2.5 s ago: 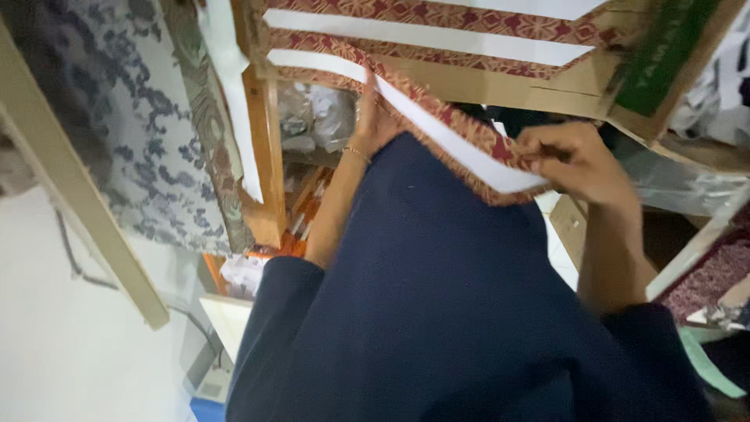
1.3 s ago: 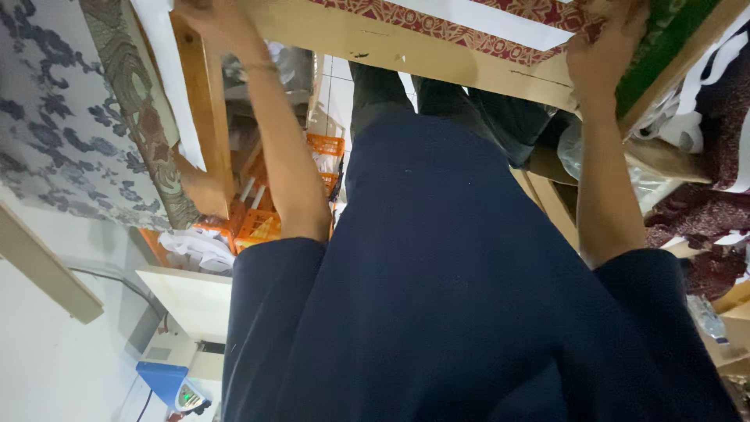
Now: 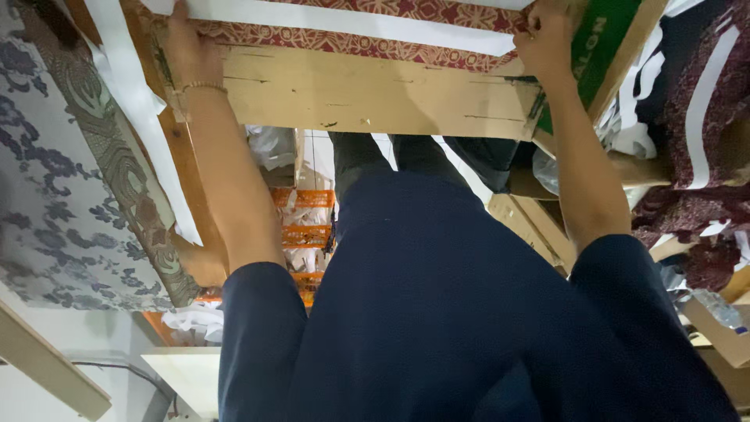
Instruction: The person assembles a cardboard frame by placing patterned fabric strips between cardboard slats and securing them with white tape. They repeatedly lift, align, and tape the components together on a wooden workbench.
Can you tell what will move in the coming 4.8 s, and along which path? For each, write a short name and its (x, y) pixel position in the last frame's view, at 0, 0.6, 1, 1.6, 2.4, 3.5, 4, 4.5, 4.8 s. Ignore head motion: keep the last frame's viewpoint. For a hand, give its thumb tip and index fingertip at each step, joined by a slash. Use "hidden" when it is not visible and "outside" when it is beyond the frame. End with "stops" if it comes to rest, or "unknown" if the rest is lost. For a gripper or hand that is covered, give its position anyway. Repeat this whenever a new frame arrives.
red patterned fabric strips with white interfacing: (357, 25) (358, 16) (393, 79) (367, 9) (384, 18) outside outside (500, 97) (633, 171)
left hand: (178, 3)/outside (353, 94)/(354, 95) (304, 60)/(281, 40) (178, 2)/outside (383, 68)/(402, 70) outside (386, 93)/(385, 82) outside outside
right hand: (528, 34)/(541, 38) (530, 39)/(541, 38) (589, 122)/(604, 118) (570, 14)/outside (534, 146)/(546, 140) outside outside (662, 175)/(677, 171) (707, 300)/(709, 310)

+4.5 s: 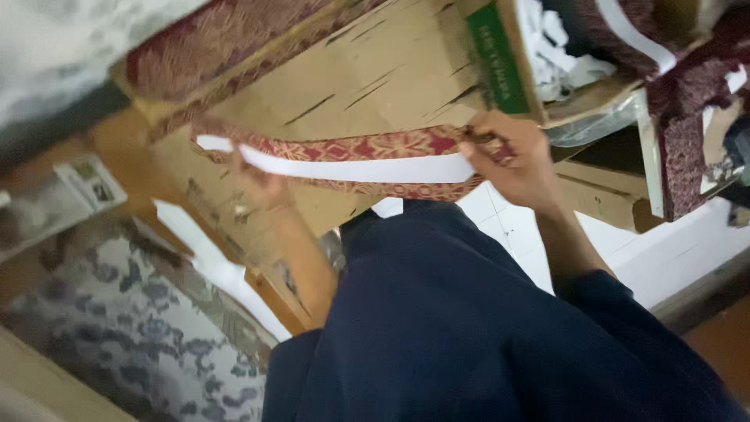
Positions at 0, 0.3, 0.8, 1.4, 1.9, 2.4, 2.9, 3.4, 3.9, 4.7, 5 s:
red patterned fabric strips with white interfacing: (352, 168) (537, 120) (679, 111) outside stops
brown cardboard sheet with black marks: (334, 117) (334, 117) (334, 117) (334, 117) (334, 117) (292, 128) (356, 174) (683, 49) outside outside outside
left hand: (260, 154)/(246, 141) (336, 63)/(338, 52) outside (425, 51)/(416, 41) (320, 240)/(319, 239) (315, 239)/(323, 239) (302, 193)/(309, 176) (347, 189)/(350, 174) (584, 50)/(559, 19) (533, 110)/(529, 131) (448, 137)/(447, 155)
right hand: (474, 145)/(480, 136) (692, 167)/(703, 175) (715, 220)/(724, 225) (504, 215)/(509, 209) (434, 165)/(437, 143) (425, 116)/(426, 112) (481, 234)/(497, 233) outside (739, 11)/(735, 1) (656, 104)/(648, 85) (623, 83)/(609, 81)

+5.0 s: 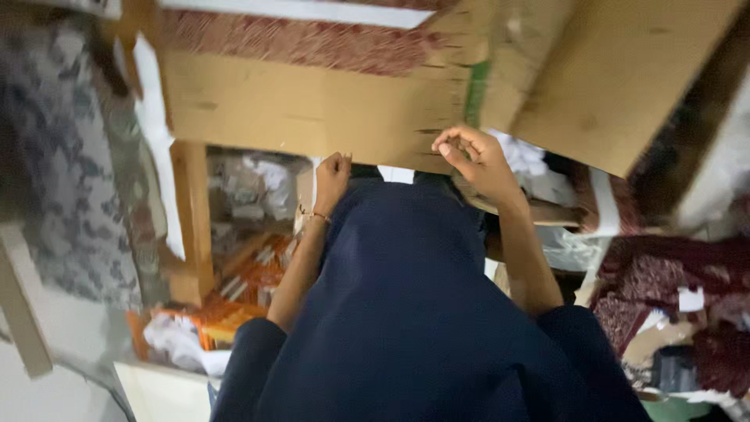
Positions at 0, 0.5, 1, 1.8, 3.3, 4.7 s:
left hand: (348, 155)/(340, 171) (313, 157)/(310, 159) (312, 86)/(292, 65) (300, 92)/(276, 81) (250, 219)/(258, 227) (175, 206)/(155, 208)
right hand: (440, 148)/(436, 145) (436, 149)/(438, 131) (457, 105)/(473, 75) (470, 104)/(484, 72) (311, 148)/(309, 142) (236, 167)/(231, 157)

